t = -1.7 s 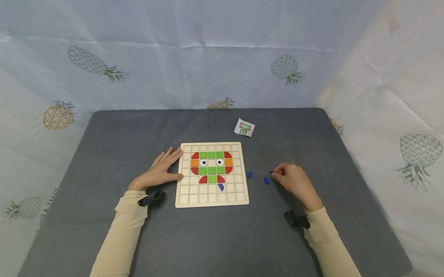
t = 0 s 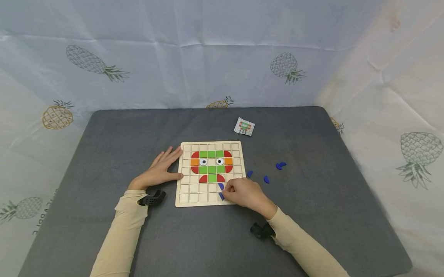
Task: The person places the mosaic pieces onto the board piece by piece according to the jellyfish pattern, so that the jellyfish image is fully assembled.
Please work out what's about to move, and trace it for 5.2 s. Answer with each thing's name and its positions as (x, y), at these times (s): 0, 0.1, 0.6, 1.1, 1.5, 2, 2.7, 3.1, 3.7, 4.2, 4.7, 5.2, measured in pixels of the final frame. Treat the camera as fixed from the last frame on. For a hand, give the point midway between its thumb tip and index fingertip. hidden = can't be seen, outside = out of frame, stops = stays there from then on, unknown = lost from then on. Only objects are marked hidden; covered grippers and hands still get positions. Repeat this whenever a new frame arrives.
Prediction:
blue semicircle mosaic piece: (283, 164) (283, 164) (283, 164) (284, 164) (275, 161) (236, 159) (214, 181) (213, 188) stops
right hand: (227, 196) (230, 193) (264, 169) (284, 167) (276, 164) (237, 161) (213, 181) (212, 188) (213, 191) (221, 177) (255, 165) (264, 176)

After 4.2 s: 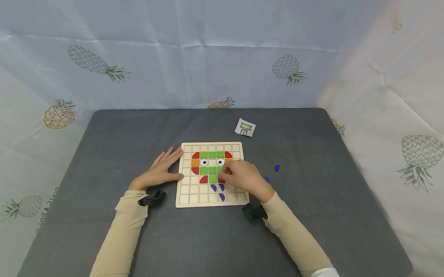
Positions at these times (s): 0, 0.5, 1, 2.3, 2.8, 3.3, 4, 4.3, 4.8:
blue semicircle mosaic piece: (267, 179) (267, 179) hidden (233, 173) (216, 194) (213, 198) stops
right hand: (221, 179) (256, 166) (264, 178) (234, 177) (217, 195) (215, 199) (248, 165) (276, 158) (278, 169)

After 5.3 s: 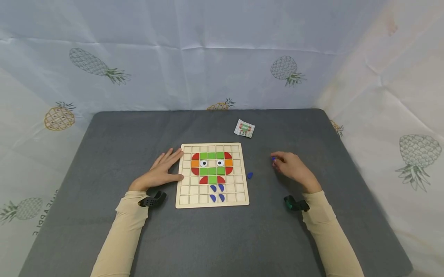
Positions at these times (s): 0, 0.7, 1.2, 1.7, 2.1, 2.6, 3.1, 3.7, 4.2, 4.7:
blue semicircle mosaic piece: (274, 159) (240, 149) (208, 174) (205, 188) stops
blue semicircle mosaic piece: (250, 175) (250, 175) (250, 175) (250, 175) (250, 175) (250, 175) (250, 175) (250, 175) (255, 175) (235, 167)
right hand: (274, 159) (240, 149) (205, 175) (200, 187) (201, 187) (202, 190) (234, 170) (250, 180) (254, 179) (235, 171)

